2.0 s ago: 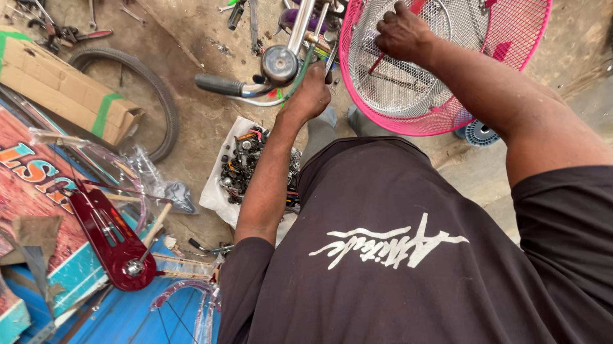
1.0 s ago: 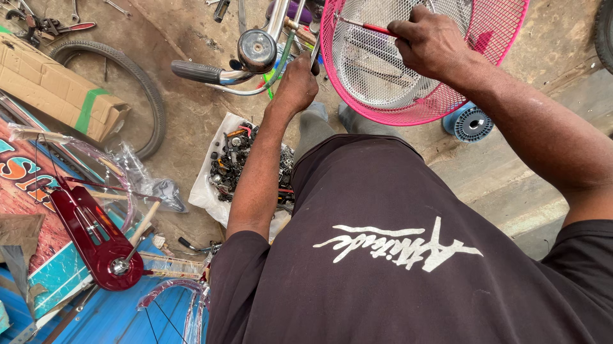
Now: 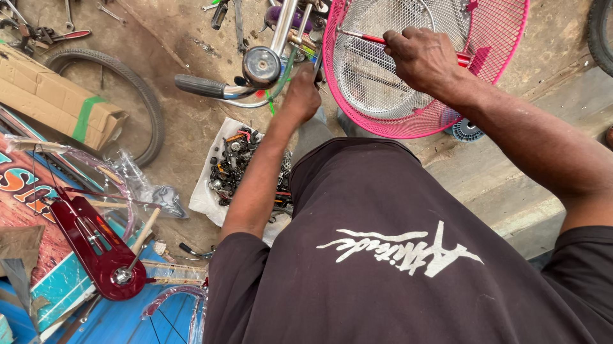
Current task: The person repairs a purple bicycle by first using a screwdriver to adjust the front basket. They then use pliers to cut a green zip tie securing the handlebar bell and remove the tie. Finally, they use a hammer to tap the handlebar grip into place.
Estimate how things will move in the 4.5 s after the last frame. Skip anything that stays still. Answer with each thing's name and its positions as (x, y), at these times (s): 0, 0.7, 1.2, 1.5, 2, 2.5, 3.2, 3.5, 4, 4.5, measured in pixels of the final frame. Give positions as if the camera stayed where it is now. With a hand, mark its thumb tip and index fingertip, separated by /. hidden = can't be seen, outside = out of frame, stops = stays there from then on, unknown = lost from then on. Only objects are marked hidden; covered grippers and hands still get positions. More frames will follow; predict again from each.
metal pliers: (318, 63) (317, 71) (316, 77) (316, 80) (314, 79) (311, 78) (316, 76) (325, 68) (326, 69) (319, 66)
left hand: (306, 84)/(315, 76) (331, 82)/(332, 65) (331, 84)/(321, 76) (315, 89)/(319, 75) (332, 79)/(327, 60) (313, 94)/(318, 84) (313, 90)/(321, 73) (314, 98)/(319, 83) (317, 101)/(320, 79) (308, 87)/(315, 63)

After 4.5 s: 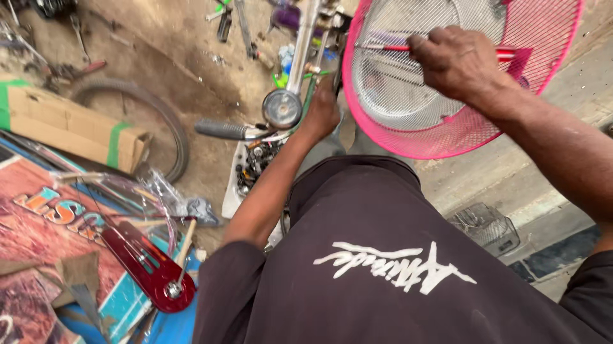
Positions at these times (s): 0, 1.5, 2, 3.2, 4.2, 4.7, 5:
metal pliers: (339, 75) (329, 91) (329, 92) (337, 78) hidden hidden hidden
left hand: (330, 98)/(335, 72) (326, 112)/(331, 107) (330, 104)/(334, 85) (330, 109)/(331, 96) (343, 85)/(336, 59) (348, 80)/(341, 57) (329, 101)/(329, 81)

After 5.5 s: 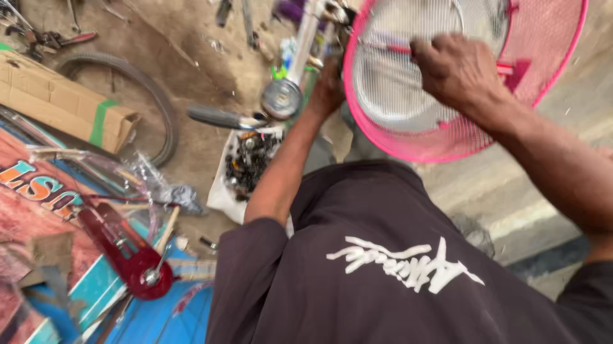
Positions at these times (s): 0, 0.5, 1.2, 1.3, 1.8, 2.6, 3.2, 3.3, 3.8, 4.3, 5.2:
red screwdriver: (404, 51) (407, 50) (405, 46) (402, 46) (396, 53) (396, 48) (399, 48) (400, 53) (397, 45) (395, 48) (391, 45)
metal pliers: hidden hidden (337, 79) (339, 77) hidden hidden hidden hidden hidden (323, 87) hidden
left hand: (349, 75)/(346, 57) (332, 94)/(326, 76) (335, 111)/(335, 89) (331, 108)/(334, 87) (338, 77)/(340, 57) (342, 83)/(337, 63) (350, 70)/(345, 50) (343, 88)/(337, 65) (342, 81)/(338, 64) (332, 94)/(326, 82) (343, 61)/(339, 43)
right hand: (424, 60)/(421, 52) (419, 57)/(418, 51) (416, 59)/(420, 49) (413, 56)/(418, 46) (408, 59)/(412, 52) (408, 53)/(411, 43) (412, 53)/(418, 46) (418, 61)/(413, 44) (411, 49)/(414, 41) (407, 52)/(413, 41) (407, 48)/(409, 37)

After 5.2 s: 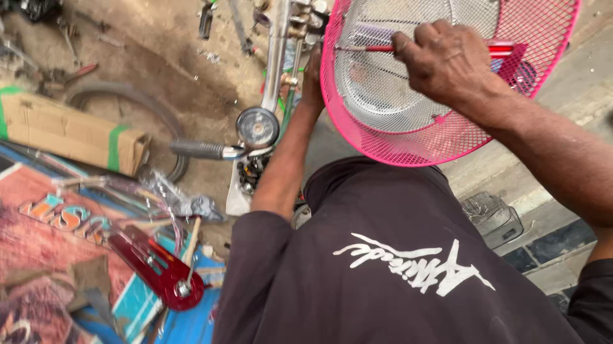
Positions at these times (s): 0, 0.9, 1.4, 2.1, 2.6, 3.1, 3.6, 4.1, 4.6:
red screwdriver: (387, 49) (384, 45) (378, 42) (375, 43) (374, 43) (373, 44) (376, 46) (375, 55) (372, 53)
metal pliers: hidden (318, 85) (310, 87) (307, 85) (305, 84) stops
left hand: (340, 63)/(334, 45) (326, 87)/(323, 73) (304, 101)/(311, 79) (301, 102)/(306, 84) (332, 76)/(323, 54) (292, 101)/(297, 86) (304, 102)/(306, 87) (310, 97)/(306, 81) (312, 96)/(305, 76)
right hand: (404, 50)/(405, 38) (396, 47)/(403, 35) (392, 48)/(396, 38) (395, 48)/(393, 34) (389, 50)/(396, 41) (390, 48)/(393, 36) (390, 49)/(401, 50) (382, 66)/(393, 61) (379, 64)/(391, 62)

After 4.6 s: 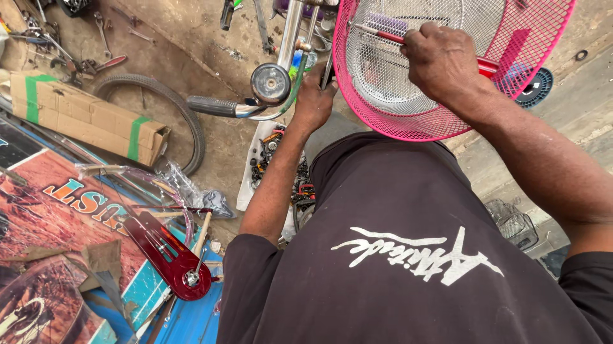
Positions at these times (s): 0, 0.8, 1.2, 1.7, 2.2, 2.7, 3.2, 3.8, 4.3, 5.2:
red screwdriver: (397, 38) (400, 31) (399, 82) (377, 128) (371, 129) (253, 185) (235, 185) (262, 171) (244, 154) (240, 139)
metal pliers: (327, 71) (342, 42) (301, 70) (249, 107) (233, 128) (197, 164) (198, 145) (260, 149) (263, 136) (273, 136)
purple bicycle with pink basket: (290, 31) (290, 31) (290, 31) (314, 28) (307, 45) outside stops
left hand: (335, 83)/(330, 63) (342, 60)/(341, 44) (286, 114)/(290, 105) (252, 116)/(255, 114) (255, 145)/(255, 144) (230, 187)/(240, 174) (198, 174)/(207, 171) (240, 168)/(237, 163) (251, 152)/(239, 147) (216, 88)/(232, 67)
right hand: (404, 49)/(415, 47) (403, 42)/(416, 41) (392, 106)/(397, 85) (381, 119)/(391, 120) (372, 122)/(383, 119) (273, 205)/(260, 193) (250, 199)/(232, 153) (298, 153)/(296, 132) (287, 136)/(297, 123) (242, 146)/(258, 130)

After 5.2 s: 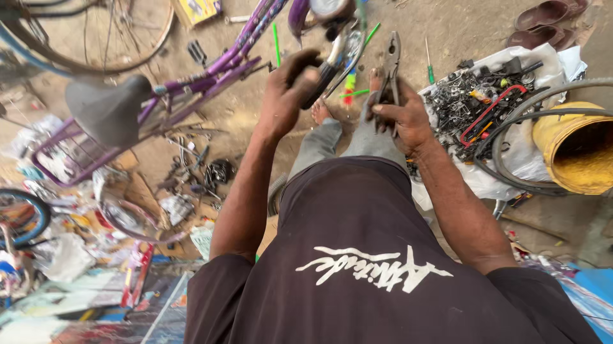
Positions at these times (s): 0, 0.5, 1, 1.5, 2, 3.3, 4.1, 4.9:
red screwdriver: (369, 106) (359, 96) (356, 97) (358, 96) hidden hidden hidden hidden
metal pliers: (391, 73) (375, 52) (371, 51) (368, 53) (372, 52) (375, 45) stops
left hand: (314, 70)/(310, 53) (359, 73)/(351, 46) (360, 73)/(354, 40) (351, 69)/(335, 48) (365, 49)/(335, 32) outside outside outside/(334, 10)
right hand: (376, 109)/(374, 85) (373, 90)/(362, 58) (371, 83)/(360, 58) (363, 92)/(357, 81) (369, 86)/(360, 78) (392, 90)/(365, 52) (385, 68)/(366, 51) (372, 74)/(364, 66)

